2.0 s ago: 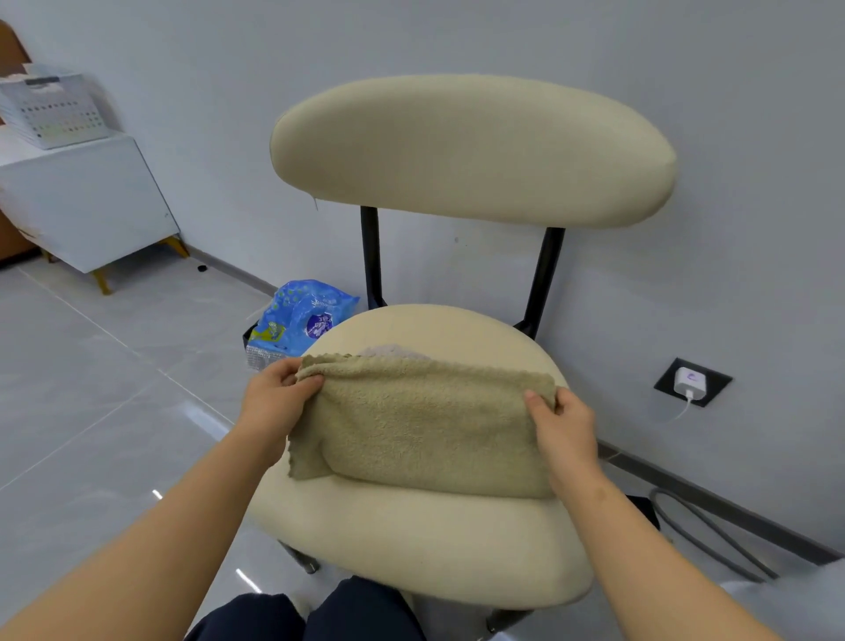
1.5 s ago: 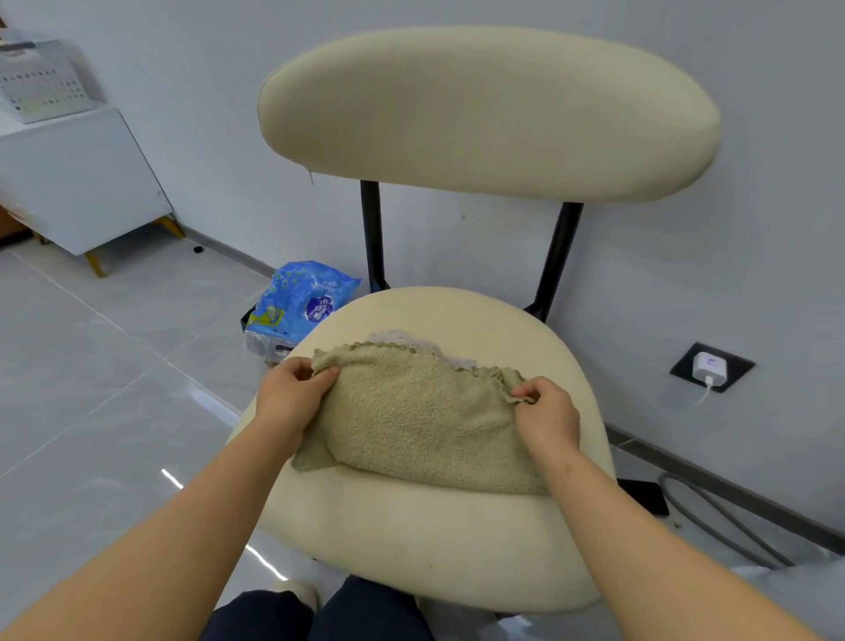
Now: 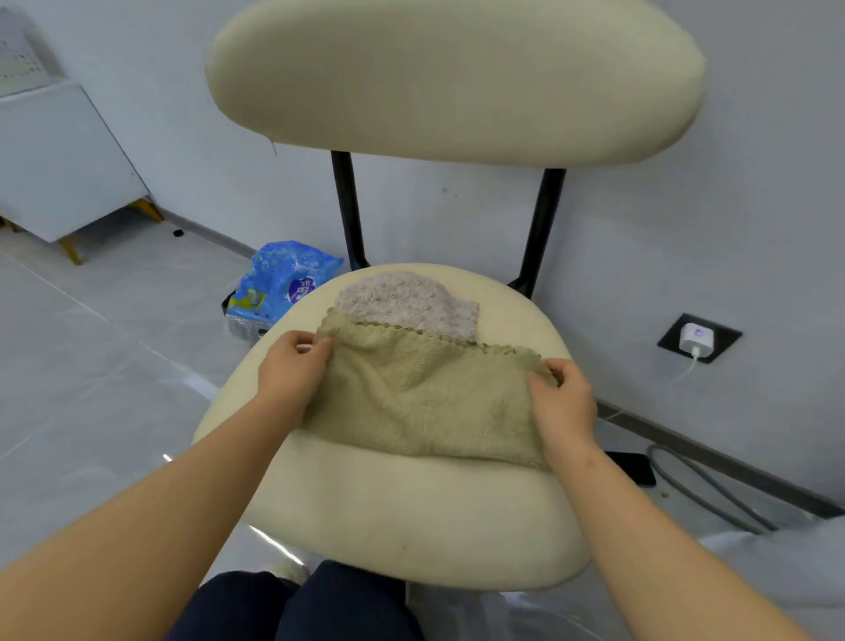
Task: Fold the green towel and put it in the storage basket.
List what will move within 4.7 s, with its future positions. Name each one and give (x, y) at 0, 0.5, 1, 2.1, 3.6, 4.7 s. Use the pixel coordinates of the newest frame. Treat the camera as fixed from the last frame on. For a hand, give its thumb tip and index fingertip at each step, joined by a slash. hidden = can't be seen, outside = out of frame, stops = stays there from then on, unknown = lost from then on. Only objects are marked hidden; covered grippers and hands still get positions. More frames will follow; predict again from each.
green towel: (425, 394) (418, 456) (415, 457) (410, 446) (452, 438) (378, 442)
left hand: (325, 334)/(321, 339) (294, 441)/(288, 438) (316, 382)/(302, 397) (291, 384)/(290, 390) (449, 462)/(445, 409) (324, 421)/(346, 402)
right hand: (534, 371)/(536, 360) (532, 460)/(548, 436) (522, 412)/(542, 411) (526, 377)/(525, 388) (566, 428)/(577, 433) (415, 454)/(433, 415)

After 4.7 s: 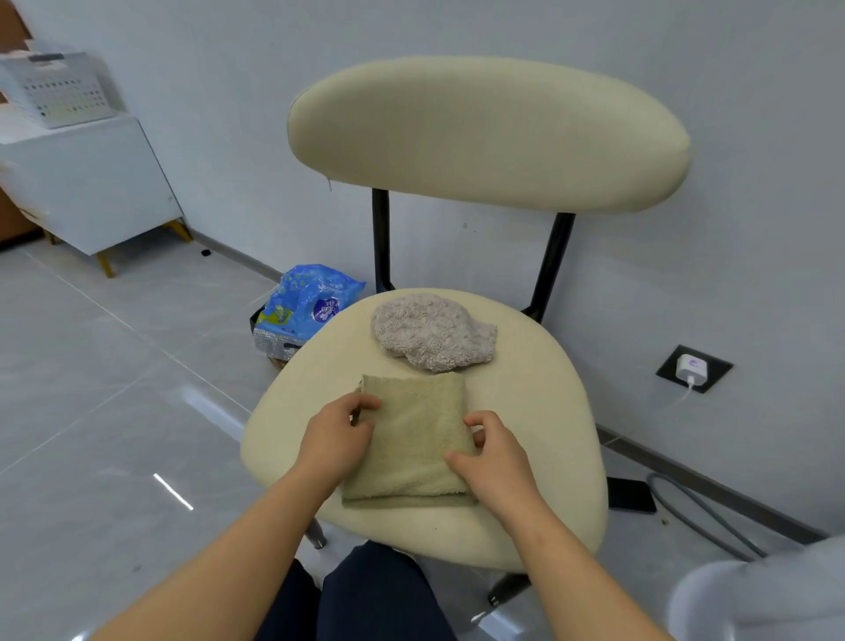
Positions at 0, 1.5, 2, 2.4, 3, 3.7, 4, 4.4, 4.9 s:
green towel: (411, 439) (335, 282) (119, 76) outside outside outside outside (9, 18) (21, 41)
left hand: (365, 418)/(384, 402) (300, 274)/(303, 281) (88, 85)/(106, 92) outside outside outside outside (1, 15)/(13, 15) (17, 41)/(41, 42)
right hand: (444, 450)/(459, 418) (375, 270)/(371, 271) (195, 94)/(195, 97) outside outside outside (7, 7)/(13, 11) (38, 29)/(38, 31) (43, 46)/(52, 47)

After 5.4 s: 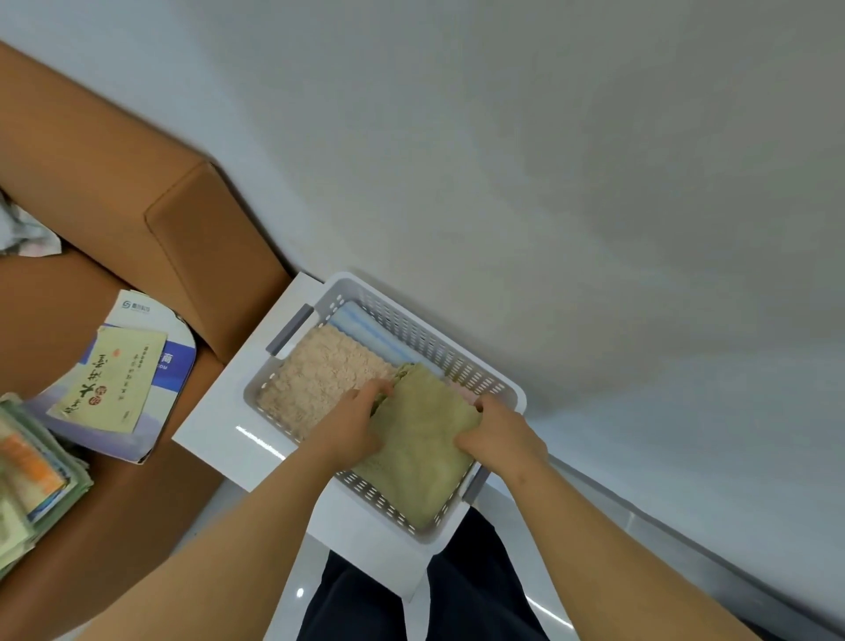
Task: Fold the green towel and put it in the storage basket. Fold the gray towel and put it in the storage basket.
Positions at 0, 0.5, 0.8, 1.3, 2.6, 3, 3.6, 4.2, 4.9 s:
green towel: (417, 443) (423, 441) (416, 443) (447, 459) hidden hidden hidden hidden hidden
left hand: (374, 435)/(395, 393) (388, 439)/(385, 430) (384, 480)/(385, 442) (440, 411)/(436, 408) outside outside outside outside outside
right hand: (475, 439)/(456, 405) (474, 422)/(466, 394) (453, 446)/(444, 428) (481, 412)/(475, 400) unknown

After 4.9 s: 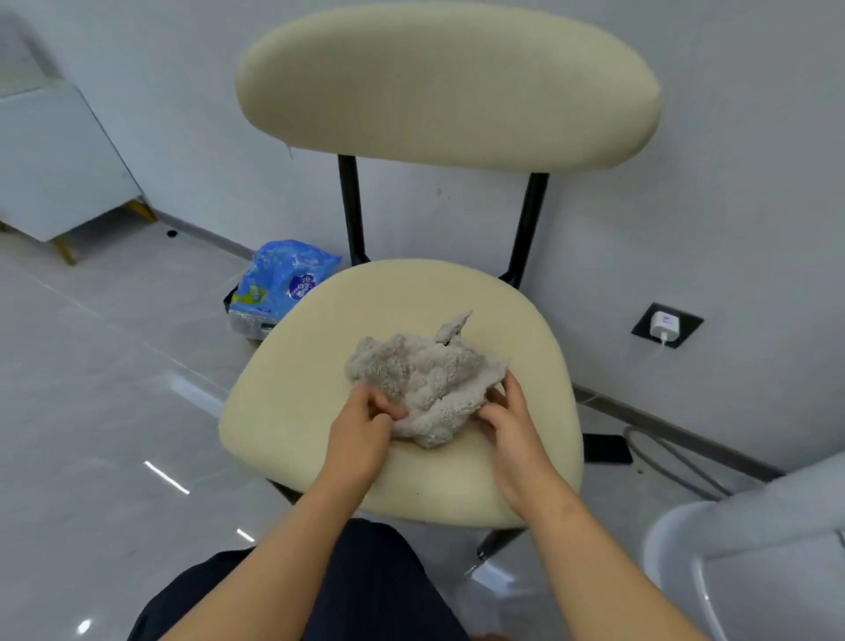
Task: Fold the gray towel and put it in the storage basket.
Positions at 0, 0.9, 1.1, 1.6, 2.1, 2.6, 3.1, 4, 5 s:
gray textured towel: (426, 383) (429, 387) (429, 388) (425, 385) (412, 395) (412, 364) (408, 359) (407, 350) (402, 357)
left hand: (386, 421)/(390, 410) (376, 365)/(386, 349) (328, 397)/(324, 387) (388, 365)/(374, 400) (391, 374)/(388, 347) (394, 340)/(384, 315) (358, 409)/(348, 398) (350, 428)/(369, 425) (300, 419)/(319, 407)
right hand: (470, 400)/(472, 354) (467, 396)/(468, 402) (486, 408)/(493, 407) (464, 399)/(466, 366) (440, 374)/(441, 347) (438, 340)/(443, 317) (415, 441)/(437, 424) (498, 400)/(486, 391) (493, 402)/(499, 411)

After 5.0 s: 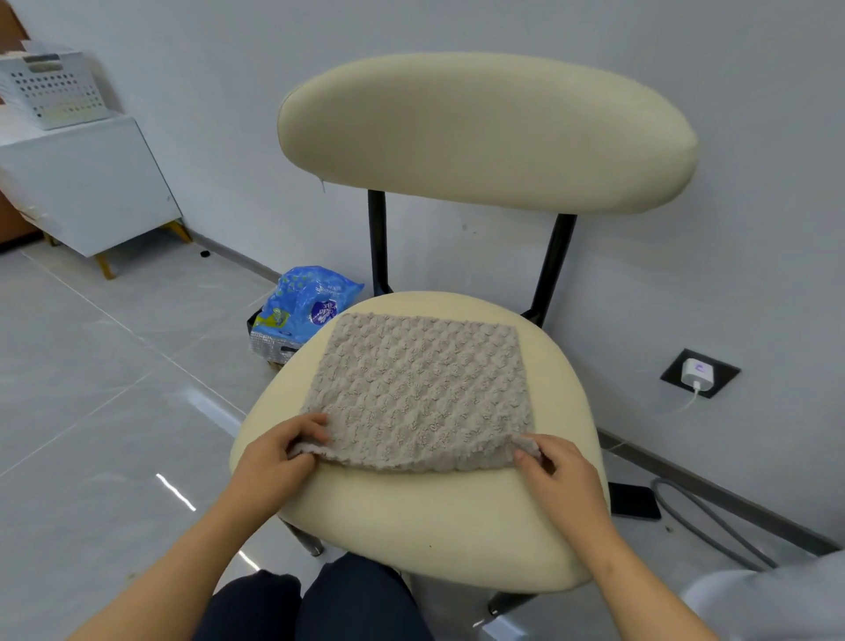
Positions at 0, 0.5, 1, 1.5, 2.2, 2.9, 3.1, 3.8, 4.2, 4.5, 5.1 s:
gray textured towel: (420, 393) (423, 389) (435, 444) (439, 432) (438, 430) (440, 423) (438, 421) (420, 413) (386, 409) stops
left hand: (313, 453)/(333, 442) (308, 412)/(327, 416) (322, 394)/(313, 420) (341, 374)/(323, 390) (349, 369)/(341, 371) (447, 427)/(442, 389) (465, 423)/(455, 383) (378, 370)/(386, 370) (368, 373)/(361, 353) (342, 408)/(352, 390) (363, 405)/(364, 372)
right hand: (512, 449)/(518, 459) (531, 430)/(525, 433) (550, 426)/(552, 450) (541, 398)/(544, 413) (530, 392)/(536, 395) (520, 427)/(528, 438) (518, 430)/(522, 437) (452, 345)/(447, 342) (430, 355)/(427, 377) (414, 405)/(424, 405) (395, 408)/(407, 376)

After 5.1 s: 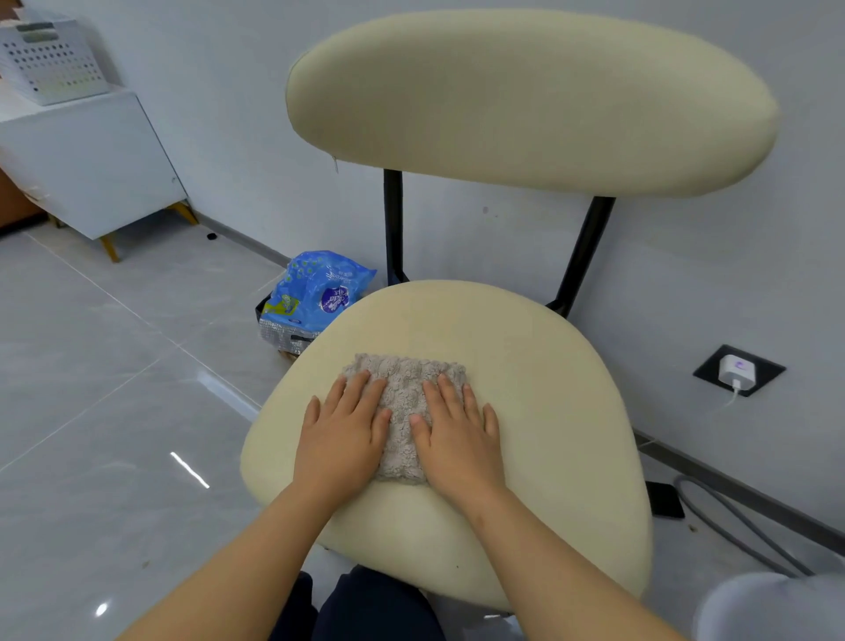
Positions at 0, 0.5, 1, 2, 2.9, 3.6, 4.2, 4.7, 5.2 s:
gray textured towel: (403, 415) (409, 430) (397, 405) (20, 52) outside outside outside outside outside
left hand: (384, 411)/(381, 370) (385, 425)/(329, 395) (383, 408)/(375, 389) outside outside outside outside outside outside/(7, 6)
right hand: (416, 411)/(428, 375) (422, 441)/(449, 391) (423, 409)/(454, 367) (67, 38)/(77, 67) outside outside outside outside/(7, 6) (8, 15)/(18, 15)

